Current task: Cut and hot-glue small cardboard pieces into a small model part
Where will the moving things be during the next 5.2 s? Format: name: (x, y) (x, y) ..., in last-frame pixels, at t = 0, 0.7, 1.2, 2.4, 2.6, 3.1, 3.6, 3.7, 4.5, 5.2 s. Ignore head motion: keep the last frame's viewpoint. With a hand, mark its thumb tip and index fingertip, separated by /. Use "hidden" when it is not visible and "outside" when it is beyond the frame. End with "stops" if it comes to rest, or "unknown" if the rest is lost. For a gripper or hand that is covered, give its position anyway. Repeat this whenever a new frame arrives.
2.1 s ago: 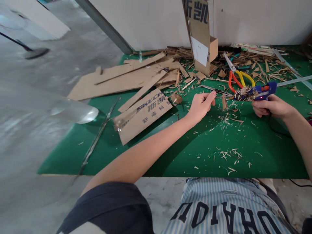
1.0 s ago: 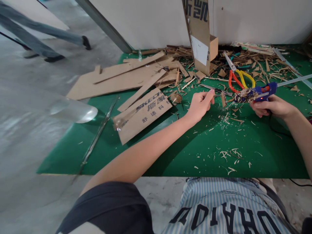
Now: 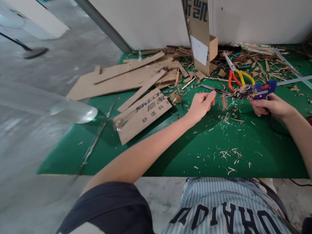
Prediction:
small cardboard model part: (224, 103) (224, 103) (225, 103) (222, 97) (222, 98) (221, 96) (221, 96) (221, 96) (225, 102) (226, 102)
left hand: (216, 90)/(211, 106) (216, 90)/(212, 107) (217, 91)/(213, 107) (214, 87)/(209, 102) (214, 87)/(209, 102) (215, 86)/(208, 102) (213, 85)/(208, 102) (213, 85)/(208, 101) (218, 91)/(212, 107) (219, 95)/(215, 107)
right hand: (250, 103)/(262, 111) (251, 102)/(255, 108) (251, 102)/(250, 105) (250, 105)/(248, 108) (250, 104)/(247, 107) (250, 106)/(250, 109) (250, 106)/(253, 110) (250, 106)/(253, 110) (250, 103)/(249, 105) (251, 102)/(251, 105)

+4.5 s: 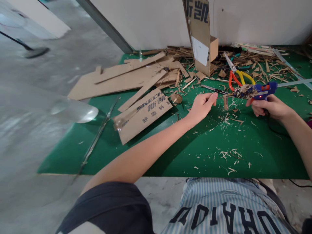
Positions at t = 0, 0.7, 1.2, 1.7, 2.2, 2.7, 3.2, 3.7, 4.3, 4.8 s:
blue hot glue gun: (259, 91) (259, 90) (259, 90) (261, 87) (255, 96) (253, 94) (254, 93) (258, 92) (257, 94) (257, 95)
small cardboard model part: (225, 103) (226, 103) (226, 103) (223, 103) (221, 103) (221, 103) (223, 102) (223, 102) (222, 100) (221, 98)
left hand: (218, 92)/(212, 107) (219, 96)/(215, 107) (219, 95)/(215, 107) (219, 95)/(209, 108) (217, 95)/(208, 109) (218, 96)/(207, 109) (218, 92)/(212, 107) (218, 91)/(212, 107) (213, 88)/(210, 105) (213, 86)/(208, 102)
right hand: (250, 103)/(249, 106) (251, 102)/(251, 106) (252, 102)/(250, 107) (252, 100)/(251, 105) (244, 107)/(247, 107) (243, 105)/(245, 104) (246, 104)/(248, 107) (248, 103)/(248, 106) (247, 106)/(248, 107) (248, 108)/(247, 108)

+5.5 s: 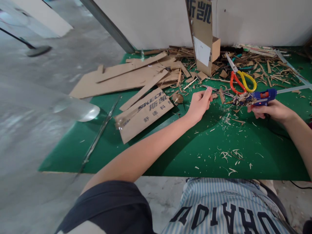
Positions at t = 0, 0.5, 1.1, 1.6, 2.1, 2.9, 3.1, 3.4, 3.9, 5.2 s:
blue hot glue gun: (258, 98) (263, 94) (262, 94) (259, 98) (264, 89) (251, 87) stops
small cardboard model part: (222, 96) (222, 97) (223, 97) (222, 94) (220, 94) (219, 84) (220, 84) (223, 87) (229, 96) (230, 103)
thin wooden stick: (217, 93) (218, 95) (218, 96) (218, 94) hidden hidden hidden (219, 92) (223, 99) (227, 105)
left hand: (214, 85)/(209, 102) (212, 85)/(211, 104) (213, 86)/(212, 105) (211, 85)/(211, 104) (209, 82)/(208, 99) (214, 90)/(214, 99) (215, 89)/(214, 98) (218, 90)/(215, 100) (222, 99)/(214, 106) (229, 105)/(224, 105)
right hand: (250, 110)/(250, 110) (252, 107)/(251, 109) (250, 107)/(249, 108) (249, 111)/(248, 110) (252, 95)/(255, 95) (254, 97)/(255, 83) (254, 97)/(256, 84) (252, 97)/(257, 84) (233, 108)/(239, 95) (232, 106)/(231, 97)

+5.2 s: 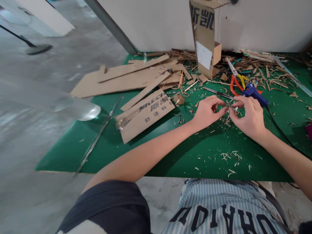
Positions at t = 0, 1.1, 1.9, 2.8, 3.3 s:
small cardboard model part: (230, 105) (241, 96) (238, 102) (245, 93) (256, 89)
left hand: (229, 108)/(225, 108) (225, 103)/(227, 98) (225, 105)/(225, 101) (212, 94)/(211, 100) (228, 112)/(232, 113)
right hand: (232, 109)/(231, 99) (242, 99)/(248, 91) (237, 105)/(241, 97) (245, 97)/(254, 90) (254, 93)/(264, 86)

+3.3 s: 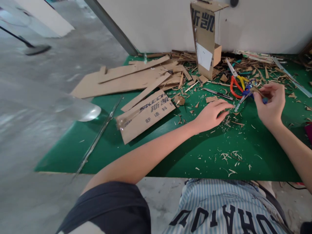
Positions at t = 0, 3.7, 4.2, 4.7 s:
small cardboard model part: (255, 90) (240, 112) (240, 111) (238, 108)
left hand: (228, 112)/(232, 113) (235, 115)/(232, 118) (234, 115)/(232, 118) (233, 112)/(230, 115)

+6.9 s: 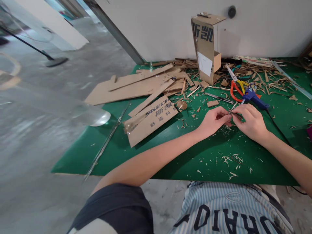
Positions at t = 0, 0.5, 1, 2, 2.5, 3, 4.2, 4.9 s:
thin wooden stick: (231, 112) (232, 111) (231, 111) (232, 112) (232, 113) (233, 115) (236, 117) (235, 117)
left hand: (236, 116)/(229, 118) (233, 115)/(229, 118) (234, 113)/(229, 122) (234, 114)/(230, 118) (235, 116)/(229, 118) (232, 116)/(228, 120) (230, 117)/(231, 119) (230, 117)/(231, 119)
right hand: (234, 114)/(231, 114) (235, 113)/(233, 113) (235, 112)/(233, 112) (236, 113)/(232, 113) (235, 115)/(233, 113) (231, 121)/(230, 106) (231, 122)/(231, 111) (232, 120)/(231, 115)

